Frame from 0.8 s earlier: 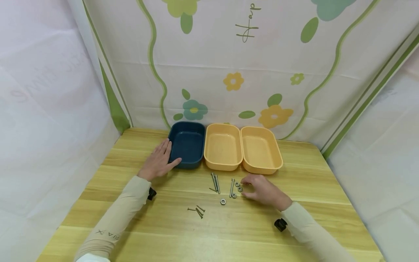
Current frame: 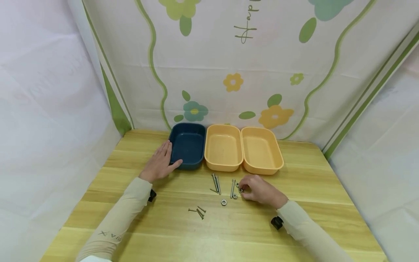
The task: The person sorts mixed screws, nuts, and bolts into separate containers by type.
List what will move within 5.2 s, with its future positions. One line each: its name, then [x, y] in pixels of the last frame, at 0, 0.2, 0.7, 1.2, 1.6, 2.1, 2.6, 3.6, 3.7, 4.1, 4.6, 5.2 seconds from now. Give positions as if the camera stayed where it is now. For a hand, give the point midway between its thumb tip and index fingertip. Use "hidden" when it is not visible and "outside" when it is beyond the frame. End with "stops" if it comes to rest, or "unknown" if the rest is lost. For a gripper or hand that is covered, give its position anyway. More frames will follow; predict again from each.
silver hex nut: [241, 190] [242, 190] [239, 185] [232, 171] [221, 162] [207, 154] [196, 149] [197, 145] stops
right hand: [240, 194] [242, 195] [242, 188] [233, 174] [221, 165] [206, 155] [195, 151] [208, 145] [214, 147] [226, 158] [234, 175] [237, 185]

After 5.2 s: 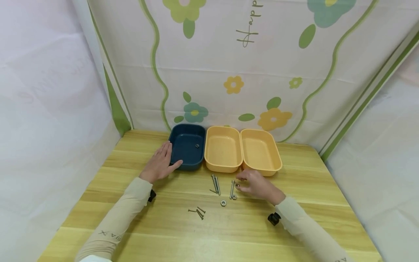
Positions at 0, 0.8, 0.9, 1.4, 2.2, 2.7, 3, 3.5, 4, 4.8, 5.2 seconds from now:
silver hex nut: [238, 186] [239, 186] [239, 185] [238, 177] [219, 160] [207, 154] [200, 152] [187, 148] stops
right hand: [236, 185] [238, 190] [239, 190] [238, 181] [218, 162] [205, 155] [197, 154] [192, 148] [207, 149] [232, 178] [233, 193]

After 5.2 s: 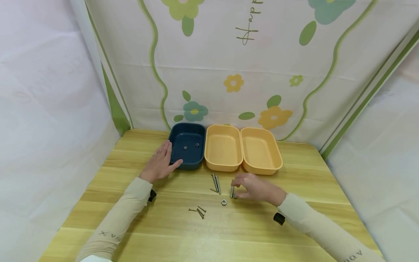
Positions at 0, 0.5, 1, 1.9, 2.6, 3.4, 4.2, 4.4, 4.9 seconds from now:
silver hex nut: [235, 196] [235, 196] [234, 196] [223, 175] [203, 156] [197, 149] stops
right hand: [234, 193] [234, 201] [236, 201] [222, 178] [202, 158] [193, 148] [213, 156] [216, 165] [221, 191]

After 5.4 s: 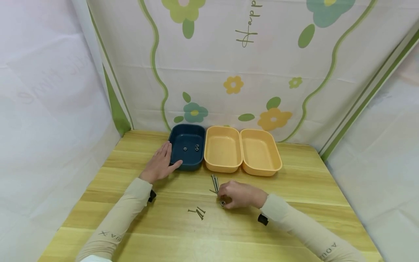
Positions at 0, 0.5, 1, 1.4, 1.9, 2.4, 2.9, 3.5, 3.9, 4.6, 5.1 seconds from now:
large silver hex nut: [223, 203] [223, 202] [217, 188] [209, 173] [202, 155] [196, 150] [188, 145] stops
right hand: [220, 206] [221, 207] [215, 193] [207, 177] [198, 158] [192, 151] [199, 144] [221, 147] [233, 149] [235, 157] [235, 157]

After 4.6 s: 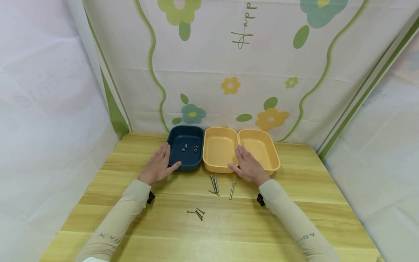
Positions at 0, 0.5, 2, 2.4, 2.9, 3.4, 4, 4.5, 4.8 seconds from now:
small brass screw: [191, 212] [191, 212] [193, 212] [192, 207] [194, 193] [205, 167] [214, 152] [215, 156] [215, 156]

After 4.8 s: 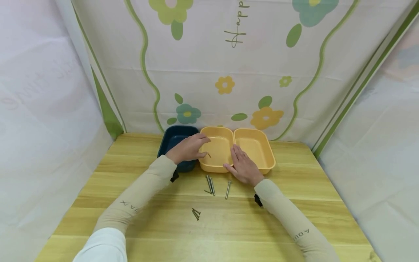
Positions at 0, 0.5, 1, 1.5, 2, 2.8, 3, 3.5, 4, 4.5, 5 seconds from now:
small brass screw: [196, 211] [196, 211] [196, 211] [197, 211] [200, 201] [198, 182] [198, 176] [203, 160] [209, 150] stops
small brass screw: [196, 214] [196, 214] [196, 214] [197, 214] [201, 203] [202, 193] stops
small brass screw: [196, 217] [196, 217] [196, 217] [197, 216] [201, 204] [199, 200] stops
left hand: [208, 148] [199, 170] [195, 205] [196, 212] [197, 204] [195, 185] [195, 178] [199, 161] [206, 152] [211, 145] [206, 154]

